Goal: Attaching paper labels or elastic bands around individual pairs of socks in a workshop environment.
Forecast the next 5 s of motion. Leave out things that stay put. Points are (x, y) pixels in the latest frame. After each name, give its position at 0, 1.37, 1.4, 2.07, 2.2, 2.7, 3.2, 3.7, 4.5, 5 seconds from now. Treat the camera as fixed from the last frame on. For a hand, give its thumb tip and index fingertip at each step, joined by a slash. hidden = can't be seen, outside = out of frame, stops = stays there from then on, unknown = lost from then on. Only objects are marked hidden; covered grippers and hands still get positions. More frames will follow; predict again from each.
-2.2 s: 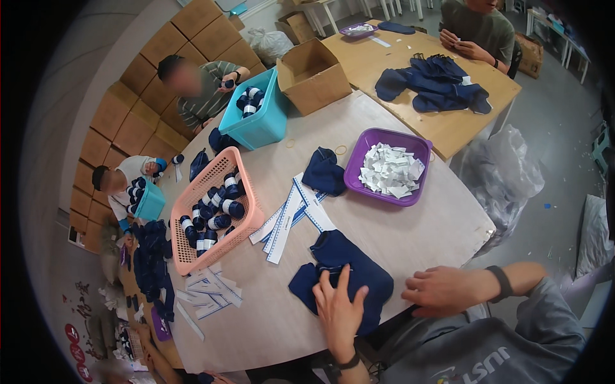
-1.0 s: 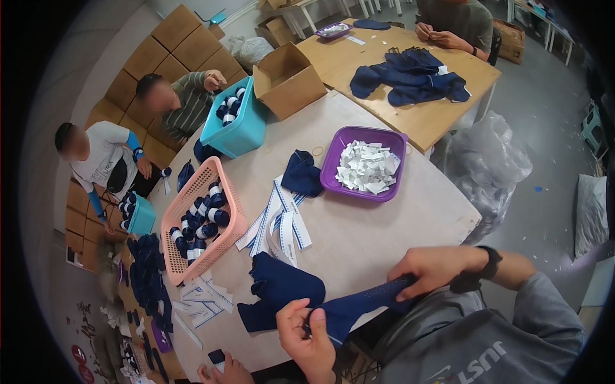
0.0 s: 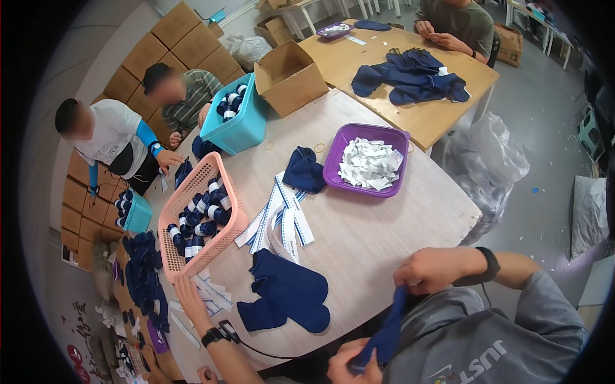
navy sock: (387, 331) (343, 278) (345, 276) (367, 267) (367, 267) (367, 267) (401, 282) (380, 257) (397, 269) (397, 269)
navy sock: (291, 277) (291, 277) (291, 277) (287, 284) (270, 310) (429, 345) (340, 267) (332, 276) (344, 286) (354, 285)
navy sock: (309, 315) (309, 315) (309, 315) (309, 315) (309, 315) (309, 315) (309, 315) (309, 315) (309, 315) (288, 282)
left hand: (365, 350)/(349, 349) (406, 317)/(389, 299) (410, 315)/(393, 297) (305, 325)/(299, 323) (277, 337)/(273, 338) (408, 354)/(403, 336) (380, 305)/(362, 281) (367, 300)/(353, 289) (358, 276)/(332, 258) (332, 287)/(296, 274)
right hand: (412, 289)/(390, 280) (353, 288)/(336, 265) (353, 283)/(336, 261) (373, 277)/(358, 244) (390, 266)/(379, 240) (446, 360)/(438, 341) (394, 252)/(393, 223) (383, 268)/(365, 241) (369, 265)/(353, 237) (376, 266)/(358, 238)

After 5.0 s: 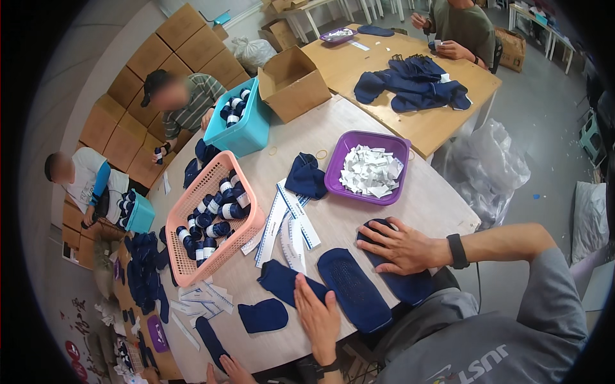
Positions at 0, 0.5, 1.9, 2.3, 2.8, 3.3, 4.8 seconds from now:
navy sock: (399, 273) (399, 273) (351, 284) (351, 285) (353, 293) (366, 305) (359, 288)
left hand: (332, 290)/(298, 276) (369, 277)/(353, 253) (367, 327)/(370, 320) (369, 327)/(370, 319) (380, 326)/(375, 318) (391, 335)/(392, 327) (350, 277)/(334, 263)

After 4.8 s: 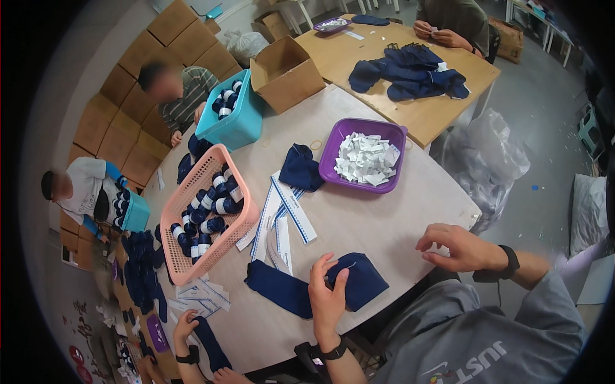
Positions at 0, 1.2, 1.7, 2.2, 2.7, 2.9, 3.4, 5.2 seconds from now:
navy sock: (357, 281) (366, 283) (364, 288) (363, 285) (379, 250) stops
left hand: (348, 270)/(331, 255) (386, 308)/(370, 298) (385, 318)/(382, 300) (312, 296)/(303, 289) (228, 258)/(217, 252) (222, 249)/(212, 242) (201, 259)/(198, 258) (155, 316)/(149, 311)
right hand: (427, 259)/(422, 250) (405, 257)/(406, 253) (351, 259)/(347, 267) (387, 316)/(372, 303) (408, 284)/(393, 274) (411, 279)/(397, 270) (409, 282)/(400, 268) (312, 282)/(303, 268)

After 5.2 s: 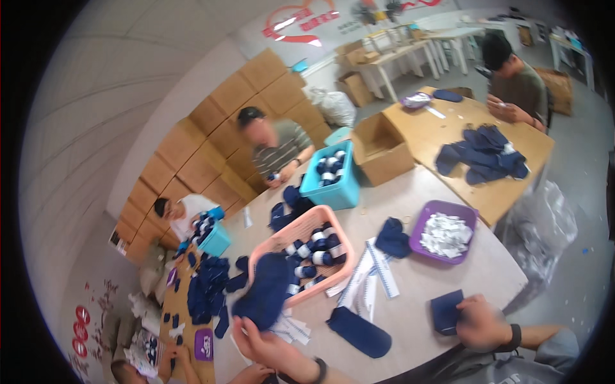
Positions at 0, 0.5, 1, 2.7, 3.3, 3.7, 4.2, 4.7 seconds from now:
navy eye mask: (264, 292) (481, 328) (475, 351) (465, 330) (461, 343) (460, 347) (470, 363) (439, 345)
left hand: (259, 307)/(252, 301) (439, 342)/(436, 336) (455, 357)/(440, 339) (454, 337)/(455, 329) (451, 343)/(451, 336) (458, 341)/(452, 342) (469, 352)/(469, 351) (453, 354)/(450, 349)
right hand: (408, 322)/(407, 309) (511, 312)/(497, 314) (486, 316)/(471, 332) (477, 322)/(479, 310) (472, 346)/(480, 346) (466, 365)/(479, 364) (469, 340)/(470, 334) (463, 359)/(464, 346)

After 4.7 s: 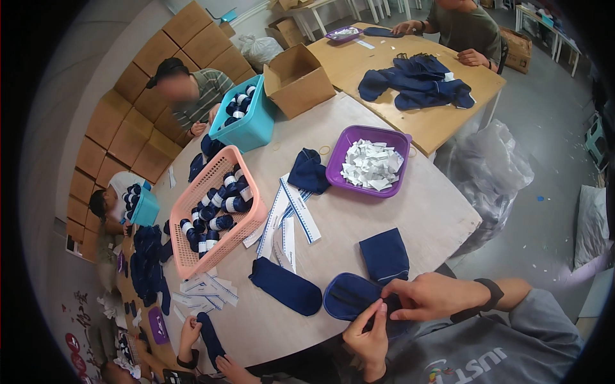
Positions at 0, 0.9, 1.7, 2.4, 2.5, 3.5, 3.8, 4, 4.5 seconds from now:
navy sock: (384, 254) (384, 254) (384, 254) (403, 270) (404, 269) (366, 267) (382, 248) (382, 244) (367, 280)
navy eye mask: (359, 300) (350, 301) (403, 308) (357, 284) (358, 284) (370, 290) (368, 284) (368, 280) (356, 266)
left hand: (384, 306)/(378, 301) (366, 305)/(361, 300) (412, 320)/(391, 310) (352, 293)/(326, 271) (350, 292)/(320, 274) (366, 300)/(359, 290) (367, 298)/(352, 281) (368, 295)/(343, 275) (364, 297)/(333, 273)
right hand: (394, 315)/(391, 298) (390, 328)/(394, 333) (394, 300)/(402, 311) (420, 299)/(409, 284) (423, 298)/(412, 284) (391, 286)/(377, 271) (398, 259)/(389, 247) (401, 263)/(388, 240) (387, 304)/(371, 292)

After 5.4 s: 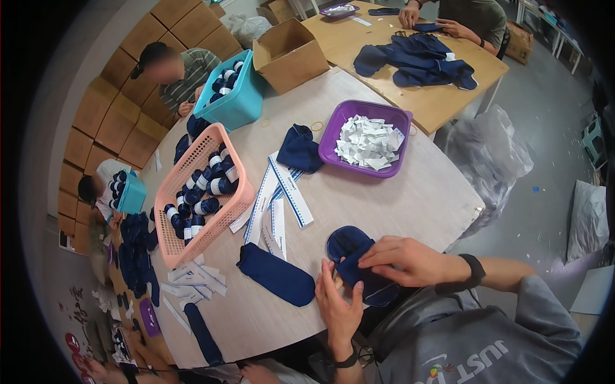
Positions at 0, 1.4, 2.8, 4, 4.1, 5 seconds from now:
navy sock: (363, 270) (364, 270) (370, 286) (363, 285) stops
navy eye mask: (352, 252) (356, 252) (361, 273) (358, 271) (359, 271) (360, 277)
left hand: (361, 283)/(322, 262) (378, 291)/(369, 287) (379, 310)/(373, 298) (370, 299)/(370, 288) (370, 299)/(368, 287) (367, 287)/(346, 273)
right hand: (378, 280)/(360, 265) (383, 292)/(382, 276) (389, 309)/(385, 292) (376, 287)/(380, 277) (383, 295)/(382, 280) (363, 281)/(375, 268)

